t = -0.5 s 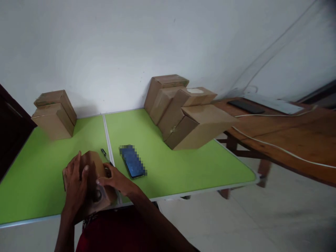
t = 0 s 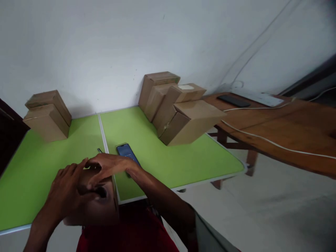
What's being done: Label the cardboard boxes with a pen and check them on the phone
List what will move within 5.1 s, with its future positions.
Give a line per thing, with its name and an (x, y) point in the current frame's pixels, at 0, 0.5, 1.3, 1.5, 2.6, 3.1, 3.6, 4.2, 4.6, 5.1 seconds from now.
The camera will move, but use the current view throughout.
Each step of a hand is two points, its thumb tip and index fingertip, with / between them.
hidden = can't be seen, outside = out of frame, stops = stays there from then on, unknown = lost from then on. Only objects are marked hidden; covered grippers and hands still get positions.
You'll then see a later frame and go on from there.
flat cardboard box with a round hole: (94, 200) (68, 196) (78, 196) (82, 195) (108, 188) (79, 186) (79, 184) (91, 181) (123, 171) (123, 170)
black and white pen: (100, 152) (100, 152) (106, 158) (119, 149) (139, 170) (111, 142) (109, 154) stops
smartphone: (128, 155) (128, 155) (128, 155) (128, 155) (128, 155) (128, 155) (126, 154) (143, 173) (103, 183) (110, 181)
left hand: (92, 189)/(87, 163) (54, 183)/(51, 187) (68, 194)/(65, 192) (72, 191)/(68, 188) (99, 183)/(90, 173) (74, 187)/(66, 187) (76, 185)/(68, 183) (82, 181)/(75, 177) (101, 179)/(96, 171) (102, 179)/(95, 170)
right hand: (88, 190)/(86, 176) (78, 184)/(83, 169) (109, 164)/(109, 163) (111, 154)/(113, 158) (115, 169)/(116, 172) (112, 148)/(112, 150) (121, 163)/(129, 153) (138, 175)/(138, 171) (98, 200)/(100, 167) (104, 199)/(102, 168)

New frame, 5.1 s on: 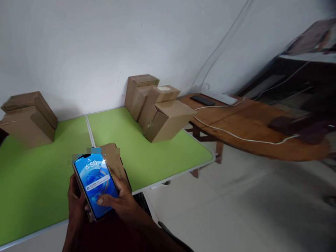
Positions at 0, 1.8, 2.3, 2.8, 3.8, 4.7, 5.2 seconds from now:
flat cardboard box with a round hole: (111, 172) (73, 190) (62, 189) (137, 146) (177, 136) stops
taped cube-shaped cardboard box: (29, 127) (29, 127) (29, 127) hidden (27, 132) (72, 187) (62, 184)
smartphone: (97, 184) (126, 160) stops
left hand: (91, 183)/(83, 175) (54, 196)/(55, 189) unknown
right hand: (91, 203)/(90, 171) (85, 218)/(89, 173) (75, 192)/(83, 159) (144, 159)/(145, 144) (45, 146)/(52, 132) (87, 163)/(84, 167) (90, 194)/(82, 172)

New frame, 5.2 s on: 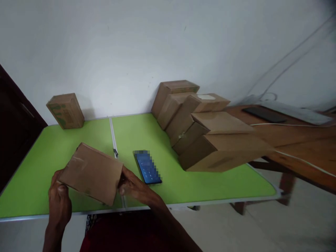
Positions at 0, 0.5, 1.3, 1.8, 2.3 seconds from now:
taped cube-shaped cardboard box: (92, 174) (88, 173) (106, 176) (104, 174) (103, 172)
black and white pen: (116, 154) (116, 154) (116, 154) (119, 156) (141, 149)
left hand: (62, 182)/(74, 174) (66, 170)/(71, 179) (98, 158)/(82, 155) unknown
right hand: (114, 189)/(105, 167) (103, 171)/(105, 151) (95, 166)/(106, 149) (118, 162)/(122, 160) (123, 148)/(121, 153)

